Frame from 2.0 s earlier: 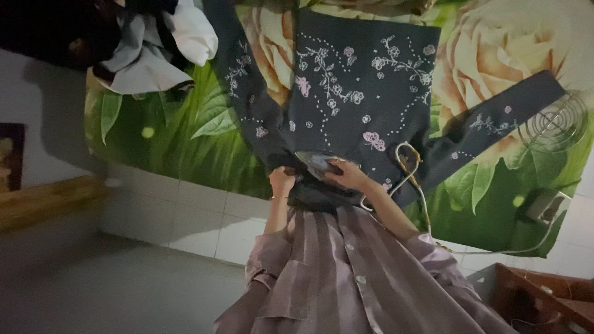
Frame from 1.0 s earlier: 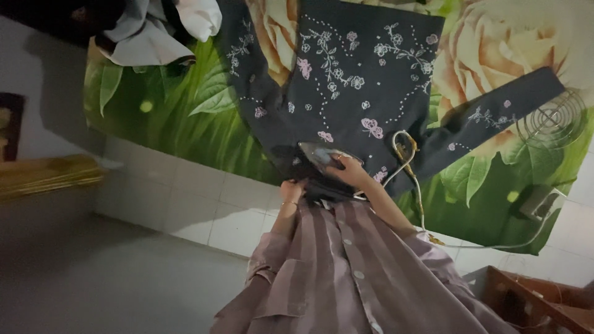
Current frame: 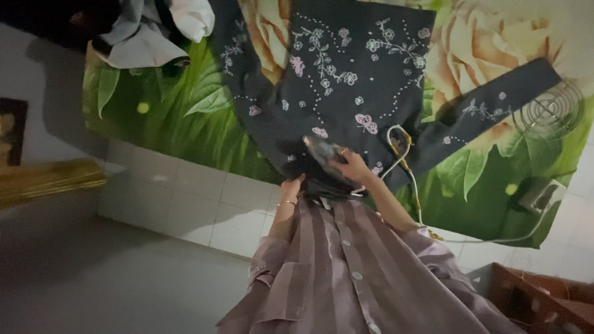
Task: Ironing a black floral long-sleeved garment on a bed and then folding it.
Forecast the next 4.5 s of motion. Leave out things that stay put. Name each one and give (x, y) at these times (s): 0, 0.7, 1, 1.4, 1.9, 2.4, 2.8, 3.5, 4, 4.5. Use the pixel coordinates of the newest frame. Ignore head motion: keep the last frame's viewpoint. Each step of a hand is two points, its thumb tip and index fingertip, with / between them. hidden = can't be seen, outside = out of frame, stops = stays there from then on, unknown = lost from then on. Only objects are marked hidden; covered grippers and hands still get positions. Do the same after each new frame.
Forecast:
grey and chrome electric iron: (327, 157) (350, 171) (358, 171) (347, 180) (341, 189) (338, 186) (359, 156) (379, 129) (409, 134) (391, 114)
left hand: (304, 174)/(302, 182) (317, 178)/(313, 174) (314, 181)/(309, 181) (305, 171)/(298, 177) (300, 172)/(292, 182) (290, 170)/(285, 176) (298, 161)/(295, 161) (325, 155)/(323, 151) (341, 148)/(339, 145) (351, 139)/(351, 132)
right hand: (331, 163)/(336, 151) (354, 176)/(357, 162) (360, 178)/(364, 166) (348, 190)/(348, 174) (346, 200)/(342, 185) (339, 195)/(341, 180) (355, 158)/(366, 147) (382, 129)/(393, 123) (411, 136)/(422, 133) (394, 118)/(407, 111)

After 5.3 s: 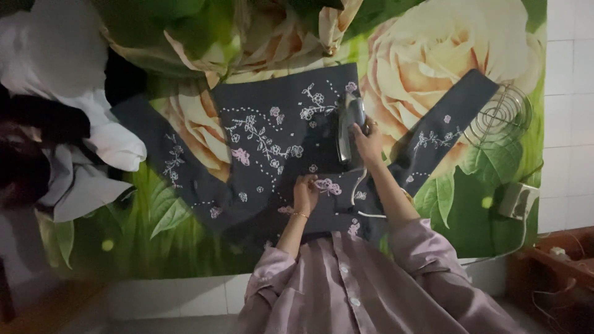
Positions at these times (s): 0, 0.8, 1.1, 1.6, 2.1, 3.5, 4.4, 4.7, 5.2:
grey and chrome electric iron: (352, 126) (330, 122) (317, 139) (314, 99) (337, 95) (341, 98) (308, 187) (303, 208) (304, 217)
left hand: (314, 184)/(316, 177) (297, 157)/(297, 148) (295, 158)/(294, 150) (297, 157)/(297, 152) (303, 152)/(304, 148) (317, 152)/(316, 147) (285, 200)/(283, 195) (288, 214)/(287, 211) (298, 232)/(300, 233)
right hand: (355, 124)/(362, 113) (331, 126)/(339, 115) (320, 144)/(326, 133) (316, 97)/(324, 86) (339, 94)/(348, 84) (345, 101)/(355, 91) (313, 196)/(316, 180) (304, 220)/(306, 203) (303, 229)/(306, 210)

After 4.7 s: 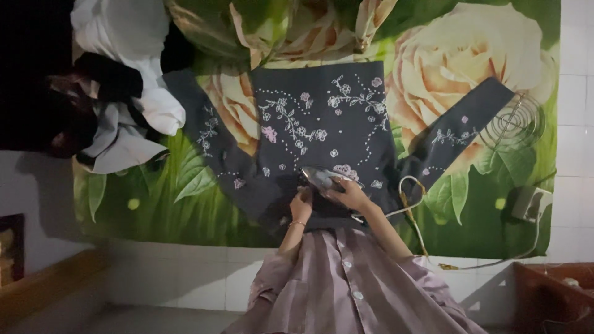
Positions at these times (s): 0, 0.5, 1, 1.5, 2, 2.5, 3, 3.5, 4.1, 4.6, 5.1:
grey and chrome electric iron: (329, 182) (327, 191) (319, 190) (303, 187) (294, 188) (302, 178) (287, 173) (294, 164) (300, 177) (303, 184) (300, 197)
left hand: (310, 191)/(308, 190) (317, 212)/(319, 213) (292, 202)/(291, 202) (277, 199)/(260, 200) (268, 197)/(264, 197) (263, 169)/(258, 177) (251, 181)/(255, 183) (250, 180)/(249, 190) (275, 194)/(273, 198) (277, 202)/(272, 206) (283, 211)/(279, 207)
right hand: (329, 192)/(331, 177) (326, 202)/(330, 186) (319, 198)/(321, 184) (306, 193)/(309, 178) (298, 191)/(302, 176) (303, 179)/(310, 172) (289, 176)/(295, 167) (295, 167)/(305, 153) (302, 179)/(308, 167) (305, 188)/(311, 177) (303, 202)/(305, 184)

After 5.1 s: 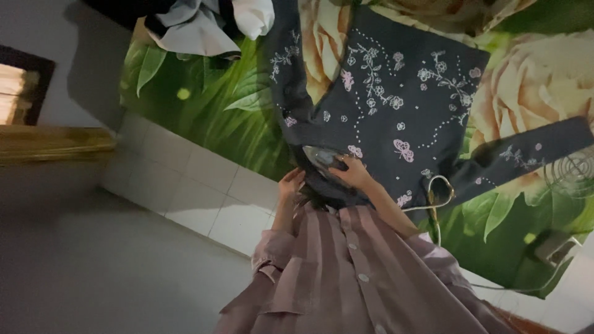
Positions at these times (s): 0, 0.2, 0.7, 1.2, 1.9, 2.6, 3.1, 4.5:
grey and chrome electric iron: (328, 164) (327, 165) (327, 179) (352, 165) (382, 136) (401, 99) (411, 86) (374, 66)
left hand: (302, 170)/(299, 166) (307, 180)/(302, 173) (288, 175)/(295, 167) (300, 162)/(300, 162) (338, 155)/(338, 152) (355, 120)/(356, 117) (355, 104)/(356, 106) (343, 95)/(342, 84)
right hand: (329, 170)/(337, 155) (329, 169)/(338, 156) (332, 186)/(339, 174) (353, 168)/(370, 159) (384, 138)/(400, 133) (402, 99)/(415, 99) (417, 84)/(427, 85) (374, 62)/(383, 54)

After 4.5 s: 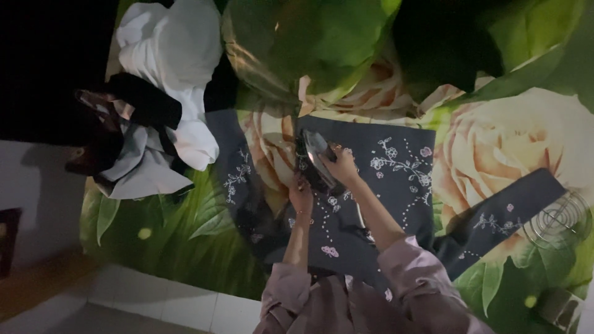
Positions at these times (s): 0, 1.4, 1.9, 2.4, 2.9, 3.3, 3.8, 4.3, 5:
grey and chrome electric iron: (321, 157) (316, 181) (353, 200) (388, 218) (399, 202) (407, 194) (419, 169) (401, 227) (370, 273)
left hand: (303, 181)/(300, 171) (297, 195)/(301, 189) (300, 217)/(296, 209) (314, 218)/(313, 215) (335, 220)/(337, 215) (346, 217)/(345, 213) (369, 213)/(369, 210) (351, 227)/(351, 223) (335, 267)/(337, 263)
right hand: (320, 155)/(327, 144) (319, 183)/(327, 176) (354, 199)/(366, 196) (391, 219)/(403, 213) (402, 204)/(412, 200) (412, 192)/(420, 187) (426, 162)/(436, 161) (400, 231)/(412, 225) (372, 279)/(380, 267)

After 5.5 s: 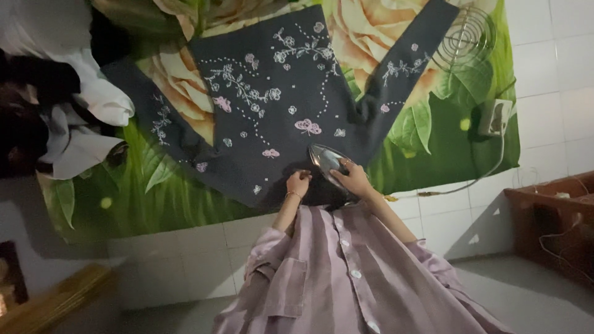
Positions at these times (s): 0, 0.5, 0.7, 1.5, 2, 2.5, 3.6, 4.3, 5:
grey and chrome electric iron: (332, 168) (358, 168) (366, 164) (383, 138) (397, 109) (393, 102) (407, 73) (435, 41) (445, 34)
left hand: (308, 174)/(309, 171) (312, 175)/(314, 173) (315, 175)/(316, 174) (355, 135)/(355, 112) (353, 121)/(343, 118) (357, 116)/(347, 119) (386, 107)/(388, 101) (387, 100)/(387, 98) (390, 97)/(390, 95)
right hand: (331, 171)/(337, 160) (360, 167)/(370, 156) (368, 162)/(380, 153) (386, 140)/(398, 136) (391, 118)/(401, 108) (394, 103)/(404, 96) (411, 75)/(417, 64) (440, 39)/(452, 34) (451, 30)/(462, 28)

